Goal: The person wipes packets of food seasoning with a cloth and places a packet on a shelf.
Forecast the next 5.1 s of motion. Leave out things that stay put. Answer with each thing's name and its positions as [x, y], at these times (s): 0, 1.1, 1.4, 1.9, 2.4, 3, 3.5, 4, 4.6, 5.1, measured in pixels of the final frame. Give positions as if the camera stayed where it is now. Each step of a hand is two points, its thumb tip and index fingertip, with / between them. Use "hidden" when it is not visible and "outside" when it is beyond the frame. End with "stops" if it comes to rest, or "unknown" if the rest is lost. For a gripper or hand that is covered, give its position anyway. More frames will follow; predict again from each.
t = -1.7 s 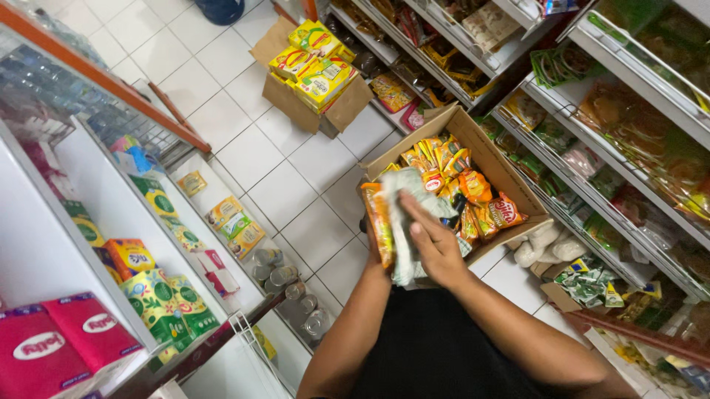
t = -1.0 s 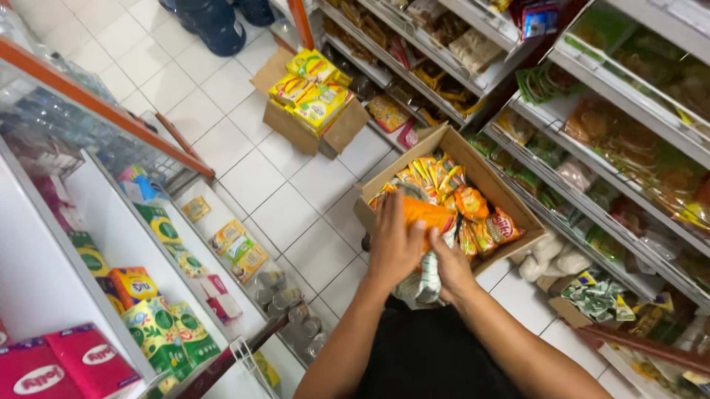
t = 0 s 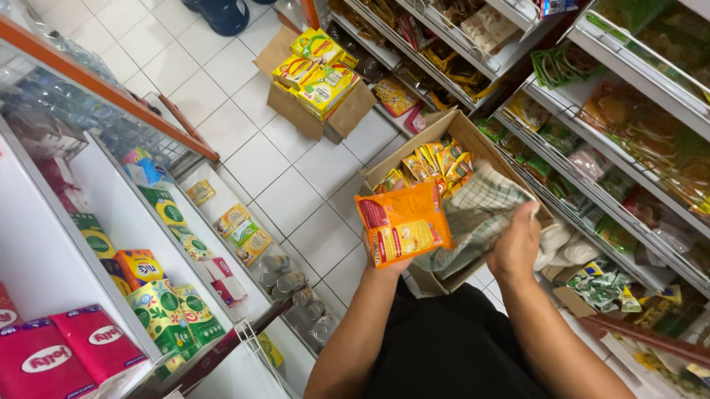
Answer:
orange Sajiku seasoning packet: [404, 224] [385, 228] [391, 233] [368, 227] [381, 240] [372, 243] [393, 249] [426, 246] [561, 266] outside
white and green checked cloth: [477, 219] [427, 215] [424, 215] [412, 228] [426, 226] [417, 230] [430, 231] [441, 227] stops
left hand: [366, 206]/[402, 183] [380, 211]/[401, 196] [383, 211]/[404, 199] [367, 219]/[389, 207] [358, 216]/[386, 209] [360, 221]/[383, 212] [353, 231]/[394, 214] [401, 228]/[427, 216] [497, 241]/[512, 243] [709, 396]/outside
right hand: [536, 204]/[506, 203] [398, 247]/[402, 205] [402, 246]/[404, 204] [389, 275]/[384, 228] [401, 246]/[402, 208] [389, 268]/[386, 225] [442, 216]/[461, 189] [423, 277]/[433, 227] [569, 287]/[558, 262] outside

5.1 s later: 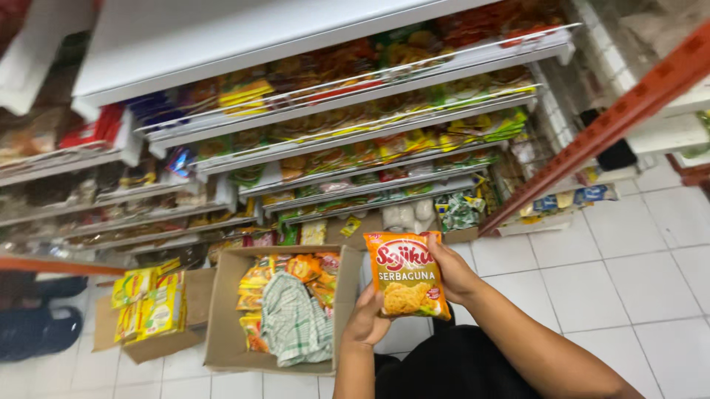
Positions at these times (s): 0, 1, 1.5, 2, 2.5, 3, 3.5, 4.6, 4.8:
orange Sajiku seasoning packet: [407, 274] [469, 242] [448, 208] [461, 77] outside outside outside outside outside
left hand: [379, 294]/[394, 269] [471, 268]/[464, 238] [454, 232]/[446, 206] [458, 102]/[455, 81] outside outside outside outside outside
right hand: [429, 236]/[403, 244] [494, 198]/[472, 213] [479, 210]/[463, 201] [500, 93]/[491, 73] outside outside outside outside outside

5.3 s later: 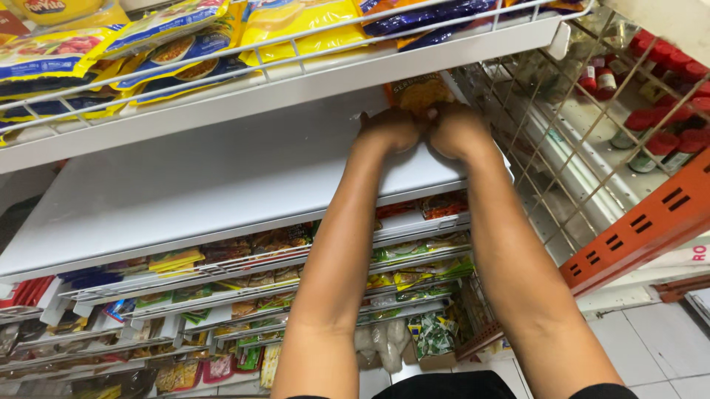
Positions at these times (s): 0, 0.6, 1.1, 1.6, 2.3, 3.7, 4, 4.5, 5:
orange Sajiku seasoning packet: [422, 94] [421, 92] [424, 92] [421, 89] [415, 91] [369, 115] [369, 115] [369, 115] hidden
left hand: [434, 112]/[415, 121] [434, 116]/[424, 116] [434, 114]/[421, 113] [431, 109]/[423, 107] [419, 114]/[407, 112] [379, 216]/[361, 183] [364, 217]/[356, 189] [345, 267]/[323, 247] outside/[267, 395]
right hand: [431, 117]/[434, 120] [431, 122]/[434, 112] [431, 114]/[431, 114] [426, 115]/[431, 113] [429, 112]/[427, 105] [401, 201]/[396, 176] [394, 209]/[390, 194] [398, 229]/[395, 215] [250, 279]/[244, 250]

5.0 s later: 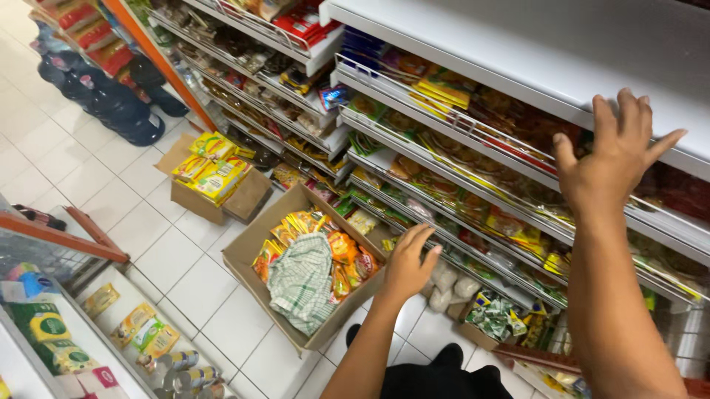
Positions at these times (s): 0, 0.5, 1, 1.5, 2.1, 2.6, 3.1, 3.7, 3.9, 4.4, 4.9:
white and green checked cloth: [303, 282] [303, 282] [303, 282] [303, 282] [303, 282] [303, 282] [303, 282] [302, 257] [318, 259] [380, 260] [421, 257]
left hand: [436, 249]/[431, 229] [381, 232]/[377, 216] [341, 49]/[319, 16] [322, 21]/outside [334, 15]/outside [346, 231]/[342, 222] [324, 303]/[313, 295] [337, 284]/[341, 285] [383, 278]/[395, 291] [349, 238]/[356, 238] [350, 245]/[348, 260]
right hand: [561, 135]/[595, 106] [578, 140]/[587, 122] [575, 138]/[582, 115] [575, 132]/[583, 112] [570, 121]/[584, 95] [538, 177]/[535, 176] [331, 297]/[332, 294] [385, 279]/[385, 285] [386, 265]/[384, 277] [459, 270]/[448, 267] [517, 312]/[496, 300]

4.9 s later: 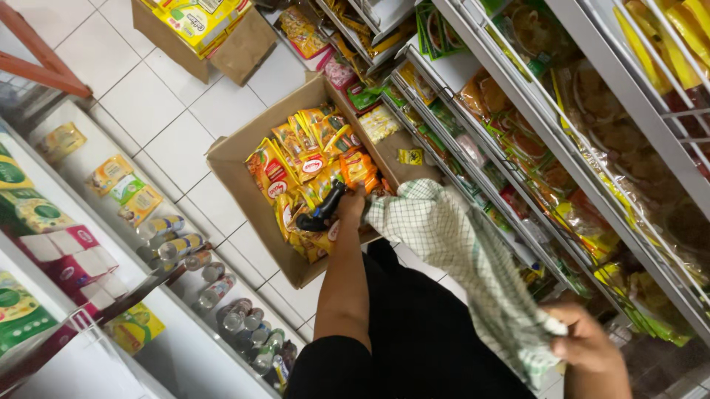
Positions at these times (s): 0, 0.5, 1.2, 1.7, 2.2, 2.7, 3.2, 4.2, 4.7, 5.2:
orange Sajiku seasoning packet: [358, 172] [361, 175] [225, 363] [195, 381] [223, 395] outside outside [289, 305] [278, 310] outside
white and green checked cloth: [466, 260] [453, 248] outside hidden hidden hidden hidden outside outside hidden
left hand: [362, 181]/[355, 194] [362, 189]/[360, 186] [227, 325]/[245, 299] [187, 275]/[258, 223] [217, 296]/[269, 228] outside/[230, 280] [255, 365]/[297, 272] [256, 248]/[259, 204] [277, 250]/[309, 222] [178, 295]/[239, 235]
right hand: [556, 349]/[535, 324] [524, 292]/[516, 289] [441, 321]/[427, 290] outside/[271, 357] [286, 366]/[293, 279] outside/[255, 308] [316, 328]/[308, 248] [364, 253]/[341, 253] [344, 275]/[333, 266] [337, 330]/[332, 293]

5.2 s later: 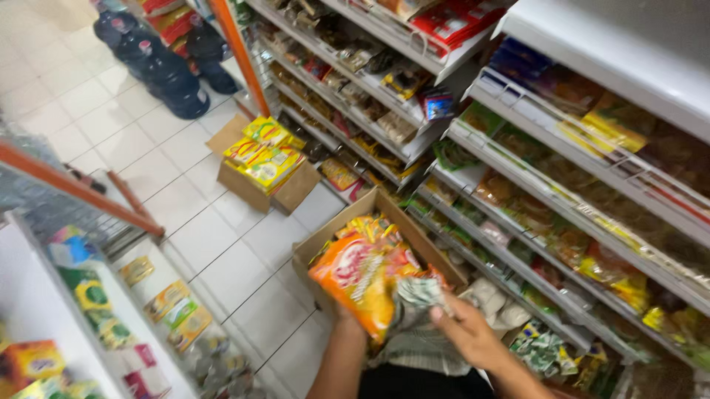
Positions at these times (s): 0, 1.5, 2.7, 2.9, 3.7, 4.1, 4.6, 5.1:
orange Sajiku seasoning packet: [357, 282] [383, 294] [380, 261] [377, 262] [375, 274] [385, 288] [361, 284] [396, 302]
white and green checked cloth: [419, 327] [408, 286] [379, 301] [376, 303] [382, 301] [401, 289] [394, 285] [427, 338]
left hand: [330, 275]/[367, 234] [359, 263]/[395, 246] [346, 276]/[384, 247] [342, 288]/[386, 251] [345, 288]/[374, 239] [360, 288]/[379, 238] [316, 259]/[362, 234] [349, 268]/[389, 247]
right hand: [433, 309]/[422, 287] [394, 294]/[394, 257] [367, 340]/[365, 291] [363, 346]/[358, 295] [374, 323]/[365, 279] [396, 284]/[395, 250] [394, 311]/[386, 292] [419, 276]/[401, 282]

